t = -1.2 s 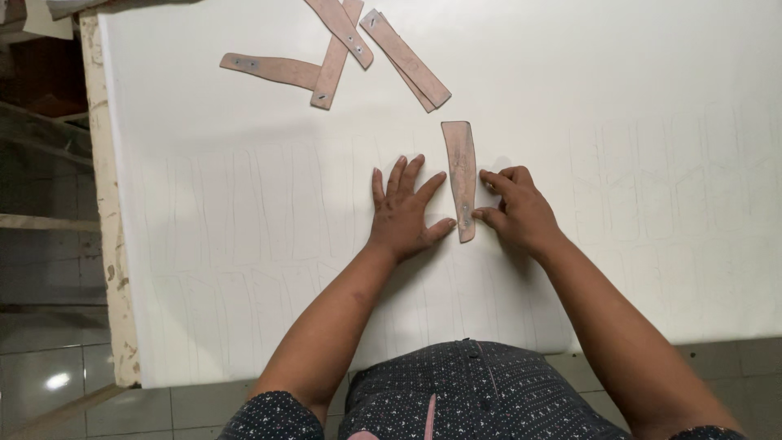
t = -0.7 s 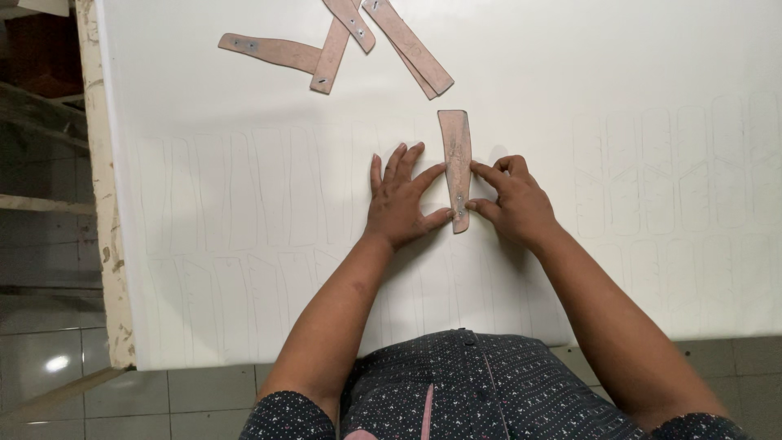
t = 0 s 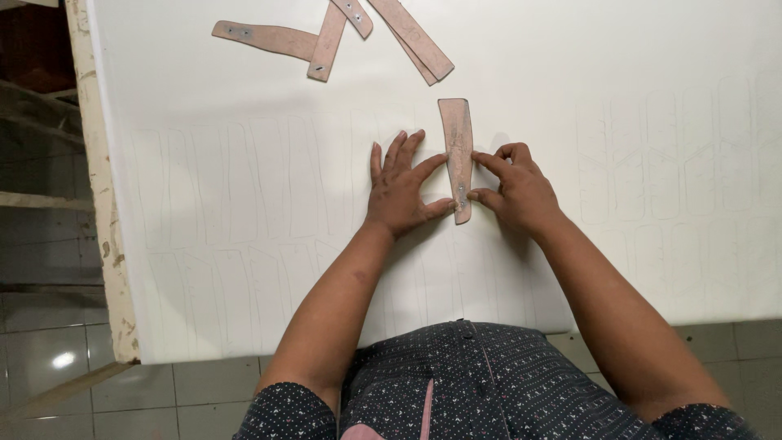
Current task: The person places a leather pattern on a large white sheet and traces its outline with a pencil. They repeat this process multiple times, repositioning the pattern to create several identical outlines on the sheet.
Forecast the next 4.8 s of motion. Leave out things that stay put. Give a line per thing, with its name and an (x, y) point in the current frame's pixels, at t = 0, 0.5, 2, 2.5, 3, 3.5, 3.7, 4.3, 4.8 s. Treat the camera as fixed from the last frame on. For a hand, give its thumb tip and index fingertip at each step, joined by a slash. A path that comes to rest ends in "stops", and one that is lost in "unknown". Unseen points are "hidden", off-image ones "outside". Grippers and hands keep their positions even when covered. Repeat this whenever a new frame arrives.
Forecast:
small thin pencil: hidden hidden hidden hidden (483, 149) (480, 214) (474, 220) (475, 199) (476, 181)
left hand: (455, 209)/(445, 158) (456, 206)/(448, 155) (465, 214)/(464, 206) (467, 203)/(465, 191) (463, 193)/(467, 171) (457, 197)/(465, 171) (457, 201)/(469, 159) (447, 166)/(462, 171) (456, 173)/(461, 161)
right hand: (470, 198)/(474, 157) (472, 196)/(476, 153) (450, 108)/(452, 108) (464, 91)/(463, 92) (484, 149)/(487, 147) (482, 217)/(486, 212) (476, 222)/(480, 216) (465, 179)/(466, 176) (484, 175)/(485, 174)

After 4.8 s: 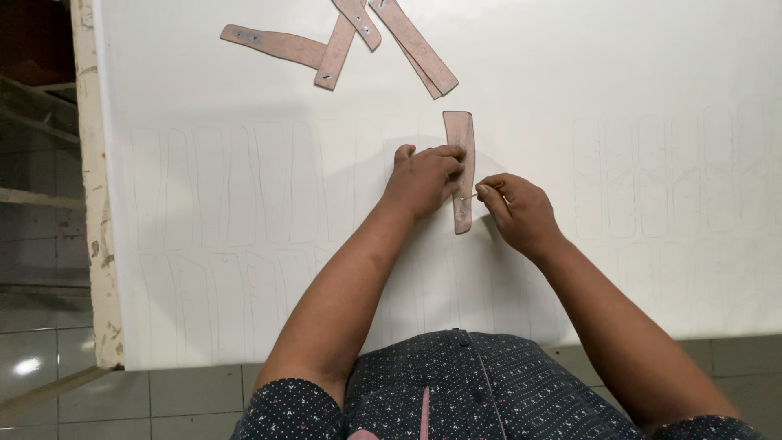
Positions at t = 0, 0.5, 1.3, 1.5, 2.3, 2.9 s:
tapered brown leather pattern: (462, 170) (459, 170) (456, 170) (447, 160) (493, 183) (488, 175)
small thin pencil: (474, 194) (466, 198) hidden hidden (530, 192) (512, 204)
left hand: (454, 186)/(459, 174) (452, 186)/(455, 174) (476, 204)/(456, 158) (460, 195)/(435, 162) (474, 201)/(473, 157) (473, 218)/(477, 177)
right hand: (482, 188)/(483, 188) (477, 200)/(477, 197) (678, 355)/(654, 364) (704, 419)/(682, 434) (507, 197)/(505, 199) (503, 209)/(501, 188)

